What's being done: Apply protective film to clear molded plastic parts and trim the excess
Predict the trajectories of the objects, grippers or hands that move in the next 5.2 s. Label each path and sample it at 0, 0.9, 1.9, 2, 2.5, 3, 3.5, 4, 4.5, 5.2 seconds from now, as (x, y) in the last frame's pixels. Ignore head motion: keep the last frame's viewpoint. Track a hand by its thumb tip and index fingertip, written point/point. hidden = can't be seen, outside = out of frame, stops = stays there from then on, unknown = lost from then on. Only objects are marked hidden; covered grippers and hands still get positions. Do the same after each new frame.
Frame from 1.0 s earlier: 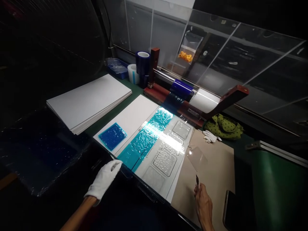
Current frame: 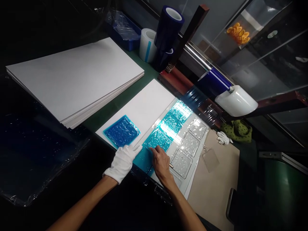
slim metal craft knife: (160, 158) (179, 132) (194, 144) (200, 147) (193, 117) (191, 115) (207, 128) (195, 140) (203, 140) (196, 138)
right hand: (155, 153)/(150, 149) (170, 134)/(165, 132) (183, 145)/(178, 147) (188, 148)/(183, 151) (180, 118)/(176, 116) (179, 117)/(174, 118) (194, 129)/(191, 132) (184, 142)/(181, 140) (187, 142)/(185, 141) (180, 133)/(179, 135)

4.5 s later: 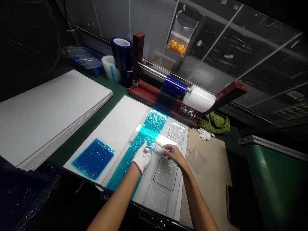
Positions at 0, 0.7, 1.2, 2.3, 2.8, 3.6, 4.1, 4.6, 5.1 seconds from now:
slim metal craft knife: (164, 148) (159, 146) (160, 163) (157, 174) (152, 171) (139, 182) (148, 186) (146, 200) (142, 201)
blue film-covered square part: (147, 138) (144, 143) (140, 152) (97, 157) (93, 157) (93, 157) hidden hidden hidden
blue film-covered square part: (132, 159) (132, 159) (132, 159) (132, 159) (132, 159) (116, 168) (95, 158) stops
left hand: (146, 141)/(147, 146) (137, 149)/(140, 150) (125, 150)/(130, 150) (89, 146)/(83, 139) (132, 171)/(135, 173) (95, 172)/(95, 166) (83, 160)/(83, 157) (78, 179)/(75, 176) (107, 198)/(107, 200)
right hand: (163, 150)/(163, 150) (152, 144)/(154, 145) (148, 158)/(150, 159) (158, 174)/(158, 175) (153, 172)/(153, 174) (129, 174)/(132, 168) (148, 187)/(147, 185) (148, 198)/(147, 201) (143, 202)/(144, 205)

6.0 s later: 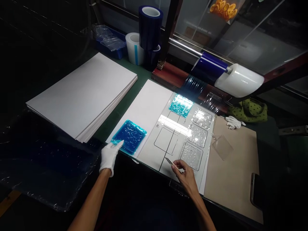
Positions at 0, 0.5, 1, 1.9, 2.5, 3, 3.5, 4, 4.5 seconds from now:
slim metal craft knife: (173, 165) (189, 167) (208, 147) (168, 185) (205, 180) (190, 167) (214, 184) (226, 196) (211, 192)
clear plastic square part: hidden hidden (184, 176) (184, 176) (184, 176) (184, 176) (184, 176) (190, 180) (171, 141)
right hand: (173, 165)/(173, 167) (186, 165)/(185, 168) (202, 137)/(197, 136) (159, 182)/(160, 186) (202, 176)/(197, 172) (186, 164)/(182, 164) (209, 179)/(206, 181) (225, 195)/(221, 193) (212, 192)/(208, 190)

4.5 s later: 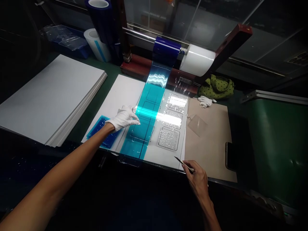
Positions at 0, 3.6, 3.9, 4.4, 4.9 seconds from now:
slim metal craft knife: (184, 164) (180, 155) (185, 144) (186, 134) (194, 143)
clear plastic square part: (169, 139) (149, 110) stops
clear plastic square part: (173, 119) (173, 119) (173, 119) (173, 122) (169, 144)
clear plastic square part: (177, 103) (177, 103) (177, 103) (177, 103) (172, 131)
left hand: (141, 123)/(139, 122) (150, 103)/(145, 102) (154, 103)/(150, 92) (173, 130)/(175, 116) (162, 142)/(172, 138)
right hand: (184, 164)/(183, 164) (179, 156)/(179, 158) (186, 145)/(185, 147) (183, 132)/(182, 133) (194, 143)/(192, 144)

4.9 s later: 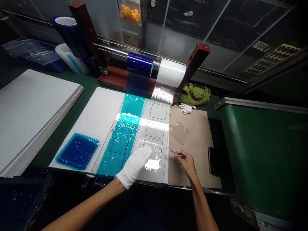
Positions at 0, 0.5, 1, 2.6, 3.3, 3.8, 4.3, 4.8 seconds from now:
slim metal craft knife: (175, 153) (169, 169) (151, 172) (175, 179) (171, 180) (168, 167) (129, 155) (118, 156)
clear plastic square part: (150, 158) (143, 188) (141, 182) (132, 168) (134, 101) (134, 104) stops
clear plastic square part: (153, 142) (150, 157) (147, 155) stops
left hand: (142, 157)/(152, 151) (134, 192)/(146, 182) (128, 192)/(134, 175) (121, 168)/(122, 166) (132, 92)/(128, 92) (130, 92)/(126, 88) (101, 164)/(105, 157) (96, 173)/(97, 167)
right hand: (175, 154)/(174, 155) (169, 170)/(167, 169) (148, 171)/(144, 171) (174, 179)/(172, 179) (169, 179)/(169, 179) (165, 164)/(165, 164) (126, 153)/(123, 154) (113, 154)/(111, 156)

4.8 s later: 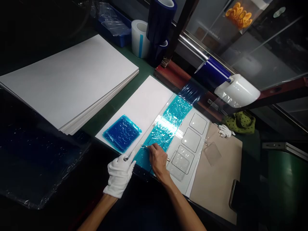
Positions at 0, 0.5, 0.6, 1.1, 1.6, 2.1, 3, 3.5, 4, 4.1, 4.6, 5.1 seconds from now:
slim metal craft knife: (155, 153) (178, 171) (182, 173) (179, 173) (179, 165) (167, 132) (176, 159) (171, 162) (174, 162) (174, 160) (179, 146) (177, 142)
blue film-covered square part: (144, 159) (145, 162) (146, 161) (126, 140) (122, 133) (122, 133) (122, 133) (122, 133) hidden hidden hidden hidden
blue film-covered square part: (157, 140) (157, 140) (157, 140) (157, 140) (157, 140) (157, 140) (157, 140) (155, 144) (125, 134) stops
left hand: (134, 160)/(132, 153) (134, 165)/(134, 165) (135, 166)/(134, 165) (115, 145)/(114, 142) (115, 132)/(106, 125) (155, 139)/(154, 130) (149, 155)/(150, 155) (156, 149)/(152, 152) (124, 145)/(119, 148) (122, 142)/(118, 144) (150, 139)/(152, 140) (165, 124)/(167, 126)
right hand: (151, 149)/(148, 149) (175, 165)/(169, 167) (177, 168)/(173, 170) (177, 169)/(173, 168) (177, 160)/(173, 159) (163, 128)/(160, 128) (179, 160)/(176, 158) (173, 164)/(170, 163) (175, 163)/(172, 161) (174, 161)/(172, 159) (181, 147)/(179, 145) (179, 144)/(176, 144)

